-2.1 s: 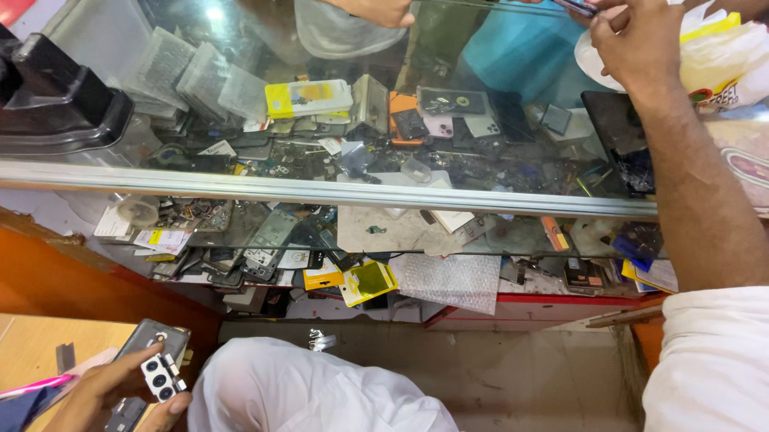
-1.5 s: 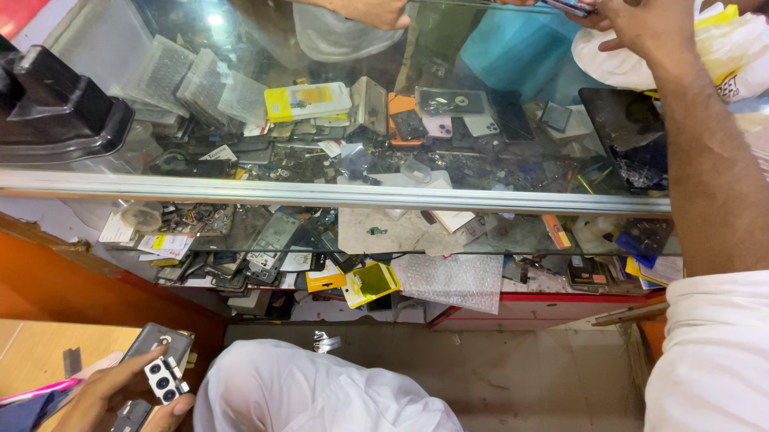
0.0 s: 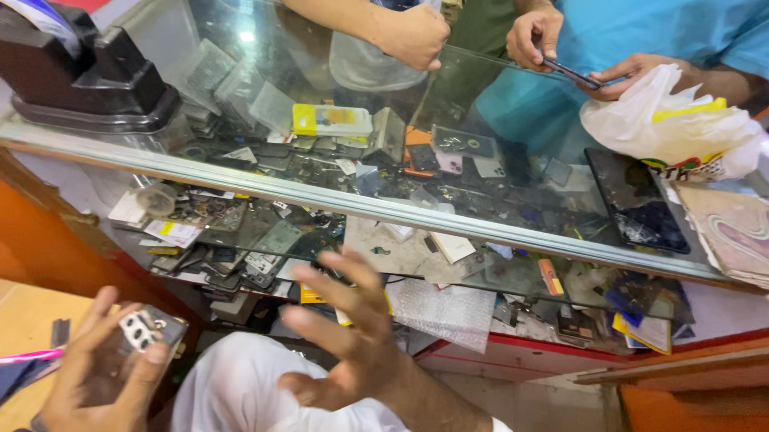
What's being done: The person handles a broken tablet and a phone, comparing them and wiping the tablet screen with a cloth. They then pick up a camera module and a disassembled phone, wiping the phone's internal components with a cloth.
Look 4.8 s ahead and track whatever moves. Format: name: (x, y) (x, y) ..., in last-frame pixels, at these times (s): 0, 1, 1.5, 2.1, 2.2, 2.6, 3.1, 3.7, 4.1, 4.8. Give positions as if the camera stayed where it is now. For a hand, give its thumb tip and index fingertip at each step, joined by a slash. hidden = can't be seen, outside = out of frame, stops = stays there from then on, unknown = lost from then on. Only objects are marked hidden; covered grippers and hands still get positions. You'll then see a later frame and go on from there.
silver triple-lens camera module: (139, 330) (165, 377) (184, 392) (161, 371) (163, 371) (132, 375) (41, 430) outside outside outside
left hand: (157, 347)/(129, 316) (187, 380)/(150, 343) (207, 394)/(174, 347) (187, 375)/(152, 340) (187, 376)/(151, 340) (168, 373)/(118, 344) (93, 417)/(33, 402) outside outside outside
right hand: (288, 369)/(307, 293) outside outside outside outside outside outside outside outside outside

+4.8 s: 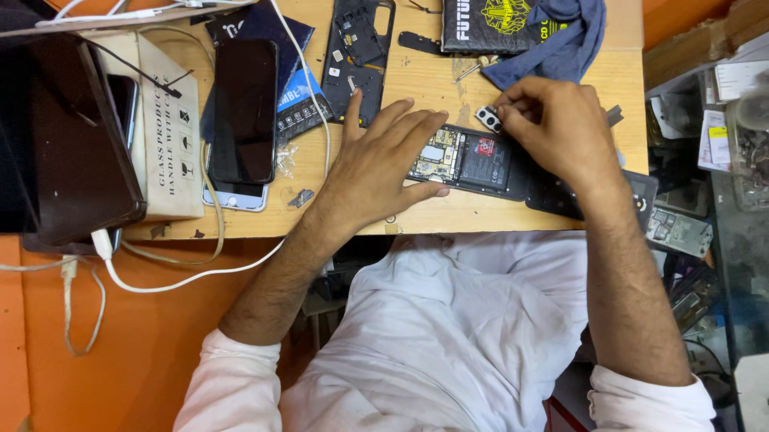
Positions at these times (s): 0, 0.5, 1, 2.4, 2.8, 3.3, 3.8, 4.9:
silver triple-lens camera module: (489, 119) (515, 102) stops
disassembled phone with exposed battery and board: (471, 162) (456, 163) (425, 151) (466, 184) (473, 175) (466, 178) (470, 176) (451, 164)
dark blue cloth: (555, 48) (555, 48) (555, 48) (473, 138) (539, 108) (520, 152) (543, 154) (466, 245)
left hand: (447, 197)/(443, 112) (441, 209)/(415, 85) (335, 133)/(436, 67) (428, 122)/(505, 107) (418, 120)/(502, 115) (410, 108)/(497, 94) (427, 109)/(499, 109) (394, 100)/(455, 63)
right hand: (502, 108)/(506, 100) (462, 213)/(457, 121) (472, 185)/(486, 117) (479, 167)/(455, 134) (558, 118)/(547, 82) (527, 168)/(534, 142) (567, 148)/(577, 128) (465, 264)/(462, 248)

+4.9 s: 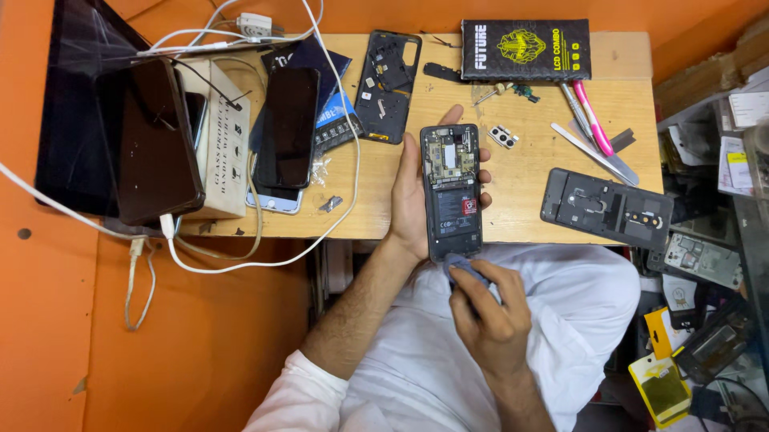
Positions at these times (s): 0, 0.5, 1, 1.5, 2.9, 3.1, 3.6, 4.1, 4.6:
disassembled phone with exposed battery and board: (452, 192) (452, 196) (451, 198) (452, 207) (459, 201) (457, 206) (460, 207) (454, 200) (436, 189)
dark blue cloth: (464, 269) (439, 189) (443, 154) (440, 142) (523, 196) (509, 193) (516, 219) (502, 231) (472, 270)
left hand: (405, 136)/(457, 109) (386, 148)/(466, 122) (394, 147)/(468, 126) (406, 152)/(480, 157) (452, 167)/(481, 124) (449, 167)/(478, 125) (453, 170)/(483, 130) (442, 161)/(467, 122) (421, 157)/(434, 113)
right hand: (462, 282)/(459, 265) (436, 216)/(435, 190) (441, 179)/(438, 153) (457, 157)/(449, 135) (531, 191)/(539, 172) (506, 199)/(510, 178) (524, 219)/(530, 202) (500, 237)/(501, 217) (466, 281)/(464, 263)

